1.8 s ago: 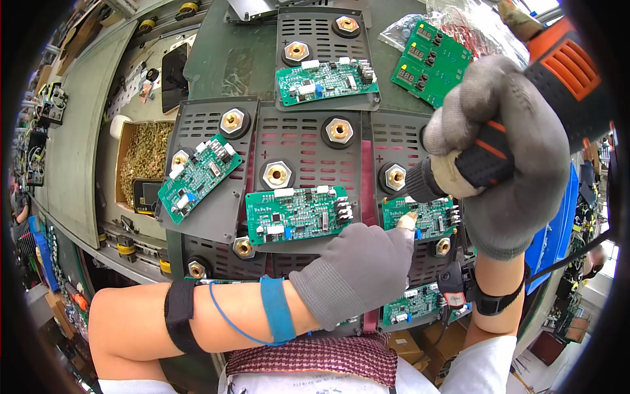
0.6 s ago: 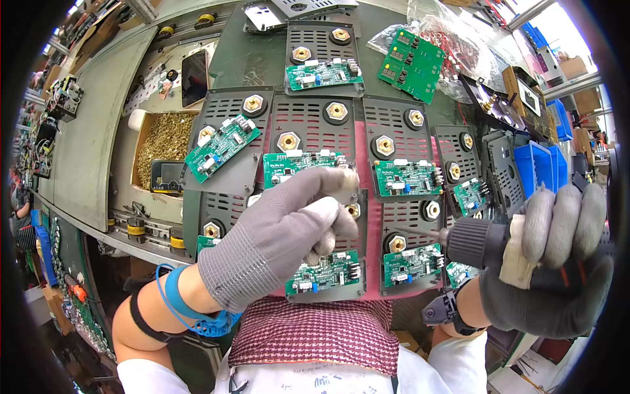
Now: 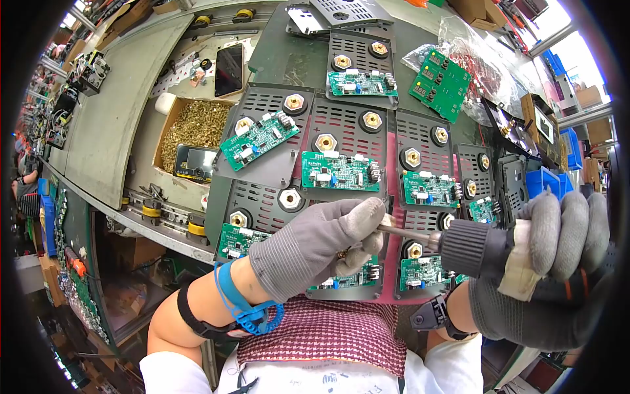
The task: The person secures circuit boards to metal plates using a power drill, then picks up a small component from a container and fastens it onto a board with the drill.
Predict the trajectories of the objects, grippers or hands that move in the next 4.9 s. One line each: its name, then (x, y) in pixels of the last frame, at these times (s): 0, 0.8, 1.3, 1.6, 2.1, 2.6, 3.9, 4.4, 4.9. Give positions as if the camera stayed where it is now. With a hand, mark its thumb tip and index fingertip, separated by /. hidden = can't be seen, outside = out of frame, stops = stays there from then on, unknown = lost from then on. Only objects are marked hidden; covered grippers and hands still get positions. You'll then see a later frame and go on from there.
orange and black power drill: (537, 258) (543, 246) (507, 146) (500, 142) (498, 135) (590, 123) (501, 242) (517, 147) (502, 125)
left hand: (372, 199)/(384, 234) (387, 190)/(408, 235) (390, 206)/(399, 172) (399, 201)/(400, 183) (398, 203)/(397, 192) (414, 221)/(407, 196) (274, 167)/(298, 215) (294, 133)/(319, 184) (329, 106)/(357, 175)
right hand: (530, 233)/(554, 204) (554, 243)/(556, 194) (522, 108)/(494, 118) (506, 110)/(483, 125) (484, 116)/(475, 129) unknown

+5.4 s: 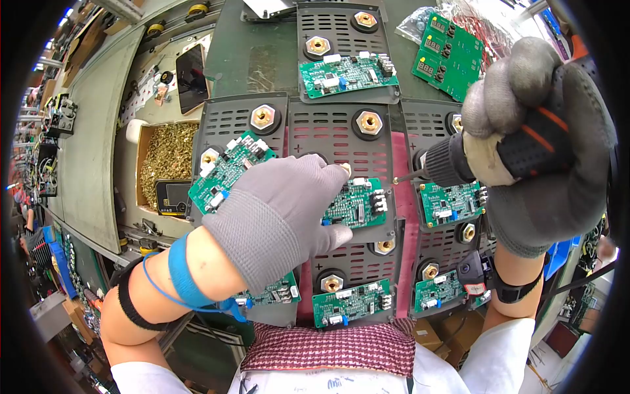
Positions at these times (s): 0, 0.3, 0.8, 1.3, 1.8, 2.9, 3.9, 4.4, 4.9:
orange and black power drill: (532, 146) (524, 142) (509, 142) (501, 132) (558, 329) hidden (285, 113) (276, 133) (195, 127)
green circuit board with white connectors: (349, 204) (361, 213) (360, 213) (356, 215) (348, 212) stops
left hand: (333, 232)/(329, 176) (343, 240)/(347, 184) (345, 242)/(348, 184) (344, 241)/(345, 185) (298, 223)/(329, 211) (231, 250)/(282, 270) (287, 253)/(301, 222) (301, 250)/(304, 228) (303, 249)/(310, 217)
right hand: (580, 82)/(535, 98) (570, 82)/(529, 110) (556, 88)/(512, 118) (528, 85)/(496, 107) unknown

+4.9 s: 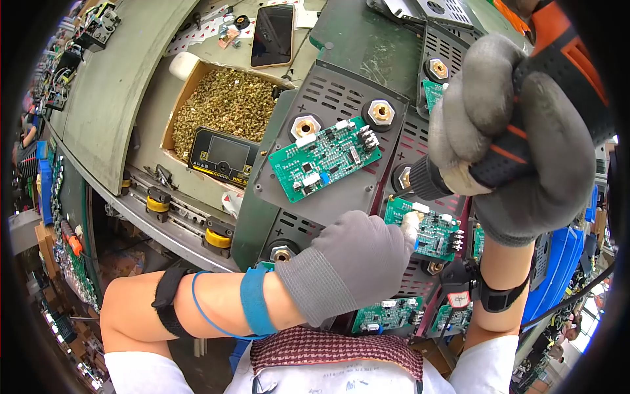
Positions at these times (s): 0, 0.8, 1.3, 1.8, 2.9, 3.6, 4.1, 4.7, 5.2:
orange and black power drill: (512, 143) hidden hidden hidden (563, 280) (554, 279) hidden hidden hidden
left hand: (379, 255)/(396, 226) (396, 292)/(411, 264) (435, 321)/(417, 327) (418, 305)/(423, 327) (399, 267)/(436, 218) (395, 247)/(410, 231) (390, 258)/(410, 244) (302, 265)/(327, 274) (312, 274)/(330, 280)

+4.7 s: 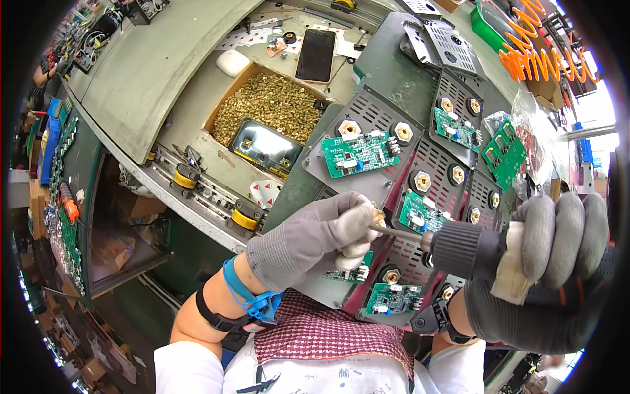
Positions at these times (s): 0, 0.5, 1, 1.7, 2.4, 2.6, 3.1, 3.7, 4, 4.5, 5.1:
orange and black power drill: (532, 264) (538, 265) (533, 269) (535, 209) (507, 200) (501, 194) (538, 231) (514, 240) (504, 232) (520, 200) (514, 120)
green circuit board with white connectors: (360, 154) (360, 154) (360, 154) (360, 154) (360, 154) (360, 154) (360, 154) (360, 154) (360, 154) (360, 154) (374, 155)
left hand: (372, 204)/(376, 224) (376, 213)/(377, 231) (369, 196)/(391, 235) (384, 223)/(382, 237) (392, 236)/(397, 239) (391, 237)/(397, 241) (385, 244)/(390, 249) (326, 181)/(351, 213) (323, 184)/(350, 220) (358, 170)/(378, 205) (359, 171)/(366, 129)

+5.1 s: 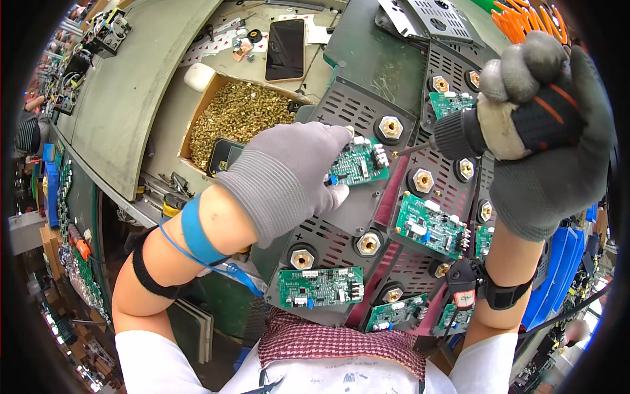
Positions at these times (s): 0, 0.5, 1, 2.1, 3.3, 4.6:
orange and black power drill: (537, 120) (511, 138) (514, 145) (490, 163) hidden (486, 224)
green circuit board with white connectors: (354, 164) (340, 195) (341, 199) (340, 199) (329, 189) (329, 189)
left hand: (336, 189)/(339, 135) (307, 202)/(345, 165) (304, 207)/(339, 171) (309, 208)/(343, 168) (253, 227)/(300, 236) (304, 184)/(280, 201)
right hand: (570, 64)/(546, 75) (558, 82)/(533, 97) (557, 82)/(531, 107) (550, 114)/(509, 143) unknown

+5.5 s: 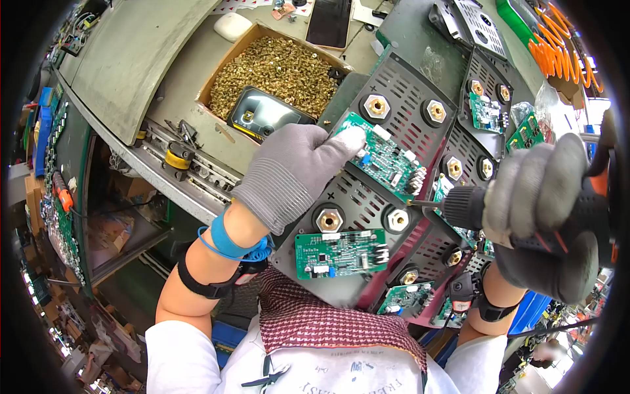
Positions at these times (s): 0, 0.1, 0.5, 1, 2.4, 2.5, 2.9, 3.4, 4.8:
orange and black power drill: (546, 217) (558, 225) (582, 220) (547, 137) (453, 26) (452, 30) (449, 21) (460, 31) (512, 198)
left hand: (356, 141)/(328, 159) (357, 140)/(327, 160) (283, 141)/(309, 135) (273, 116)/(309, 158) (354, 140)/(338, 159) (354, 139)/(341, 157) (353, 139)/(340, 155) (353, 138)/(338, 159) (295, 138)/(314, 141)
right hand: (582, 281)/(601, 163) (564, 300)/(575, 218) unknown

